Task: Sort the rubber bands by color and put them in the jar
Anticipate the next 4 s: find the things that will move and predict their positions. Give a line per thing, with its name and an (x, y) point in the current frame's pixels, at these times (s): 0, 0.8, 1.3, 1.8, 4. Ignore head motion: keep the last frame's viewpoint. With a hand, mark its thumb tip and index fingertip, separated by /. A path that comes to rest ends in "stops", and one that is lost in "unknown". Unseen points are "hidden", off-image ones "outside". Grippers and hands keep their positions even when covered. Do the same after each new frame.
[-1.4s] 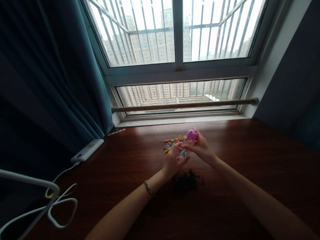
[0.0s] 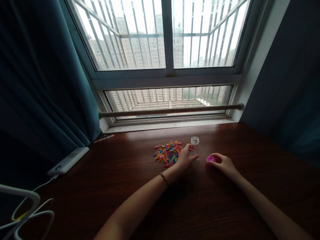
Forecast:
clear plastic jar: (194, 149) (205, 161) (210, 168) (212, 169) (212, 171)
pink jar lid: (210, 159) (214, 161) (221, 169) (223, 173) (226, 178)
left hand: (199, 157)/(195, 149) (210, 175)/(205, 164) (217, 185)/(210, 172) (216, 184)/(213, 171) outside
right hand: (210, 162)/(210, 157) (212, 163)/(209, 157) (218, 173)/(215, 167) (218, 181)/(214, 171) (190, 231)/(191, 238)

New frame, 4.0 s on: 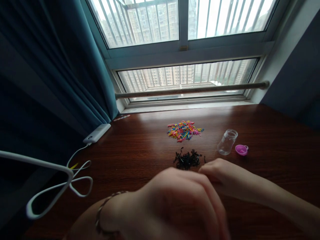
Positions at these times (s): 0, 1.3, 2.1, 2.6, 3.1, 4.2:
bunch of black rubber bands: hidden (188, 158) (191, 149) stops
left hand: (213, 217)/(208, 214) (185, 161)/(187, 160) (190, 144)/(195, 149) (194, 150)/(197, 153) (192, 152)/(193, 152) (191, 147)/(194, 148)
right hand: (204, 183)/(205, 188) (192, 158)/(189, 158) (194, 149)/(192, 148) (192, 153)/(193, 150) (191, 154)/(188, 147) (194, 149)/(193, 148)

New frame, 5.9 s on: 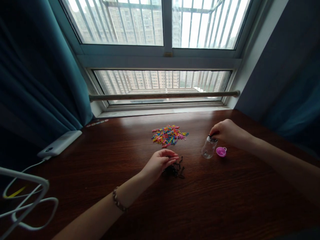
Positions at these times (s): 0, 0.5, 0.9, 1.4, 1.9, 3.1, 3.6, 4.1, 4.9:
bunch of black rubber bands: (213, 139) (213, 139) (212, 140) (211, 140) (212, 142) (207, 154) stops
left hand: (172, 161)/(174, 155) (173, 162)/(174, 156) (173, 161)/(173, 156) (174, 160)/(173, 156) (175, 159)/(174, 158) (176, 159)/(175, 158) (174, 156)/(174, 155) (170, 159)/(171, 160) (172, 169)/(172, 170)
right hand: (214, 136)/(209, 137) (216, 135)/(214, 137) (214, 135)/(213, 139) (213, 136)/(213, 140) (216, 138)/(217, 142) (214, 135)/(210, 135) (215, 135)/(213, 136) (183, 163)/(183, 166) (181, 168)/(178, 168)

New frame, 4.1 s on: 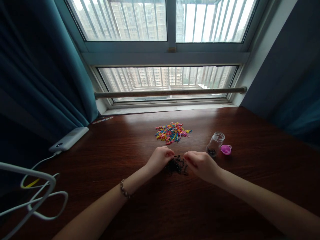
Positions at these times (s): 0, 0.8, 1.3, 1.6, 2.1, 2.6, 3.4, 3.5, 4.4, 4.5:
bunch of black rubber bands: hidden (178, 163) (179, 159) (181, 161) (184, 161) (182, 160) (209, 131) (215, 134) (219, 135) (219, 136)
left hand: (173, 156)/(175, 157) (176, 166)/(176, 167) (177, 158)/(179, 157) (184, 163)/(185, 162) (185, 158)/(188, 159) (183, 159)/(183, 159) (208, 132)/(208, 130) (216, 134)/(217, 133) (219, 134)/(219, 139) (220, 134)/(219, 139)
right hand: (187, 160)/(187, 163) (185, 165)/(182, 165) (186, 162)/(181, 155) (186, 165)/(181, 159) (189, 162)/(185, 163) (187, 164)/(182, 162) (211, 146)/(218, 132) (211, 145)/(218, 133) (210, 145)/(216, 135) (210, 145)/(216, 135)

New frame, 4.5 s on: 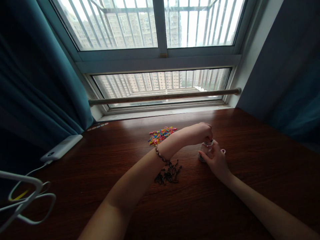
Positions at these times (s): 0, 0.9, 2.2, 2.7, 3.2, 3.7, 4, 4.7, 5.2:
bunch of black rubber bands: (209, 141) (209, 139) (200, 157) hidden hidden hidden hidden hidden hidden
bunch of black rubber bands: hidden hidden hidden (165, 176) (166, 173) (176, 152) (205, 135) (206, 139) (207, 142)
left hand: (209, 139)/(209, 144) (208, 139)/(210, 140) (162, 160)/(158, 160) (158, 167)/(158, 167) (161, 170)/(162, 169) stops
right hand: (201, 151)/(207, 140) (201, 151)/(207, 140) (206, 158)/(217, 142) (165, 185)/(163, 167) (170, 174)/(165, 175) (179, 154)/(177, 151) (207, 135)/(206, 134) (209, 138)/(206, 140) (209, 138)/(206, 142)

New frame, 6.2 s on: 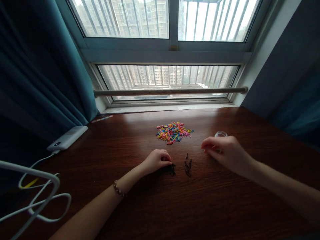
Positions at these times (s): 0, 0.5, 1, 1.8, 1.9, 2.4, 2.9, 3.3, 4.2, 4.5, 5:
bunch of black rubber bands: (171, 170) (172, 170) (174, 165) (182, 148) (192, 139) (220, 130) (222, 135) (222, 135) hidden hidden hidden
left hand: (173, 164)/(171, 164) (173, 172)/(170, 170) (173, 164)/(171, 164) (183, 149)/(181, 148) (193, 139)/(190, 138) (221, 131)/(220, 130) (227, 135)/(226, 137) (227, 134)/(227, 135) (177, 175)/(173, 172) (172, 170)/(174, 172) (175, 168)/(175, 168)
right hand: (207, 149)/(202, 149) (194, 166)/(189, 167) (197, 166)/(190, 164) (223, 147)/(223, 141) (238, 136)/(241, 129) (215, 141)/(229, 127) (214, 140)/(226, 128) (214, 141)/(225, 129) (189, 174)/(192, 171) (194, 170)/(191, 168) (186, 169)/(186, 167)

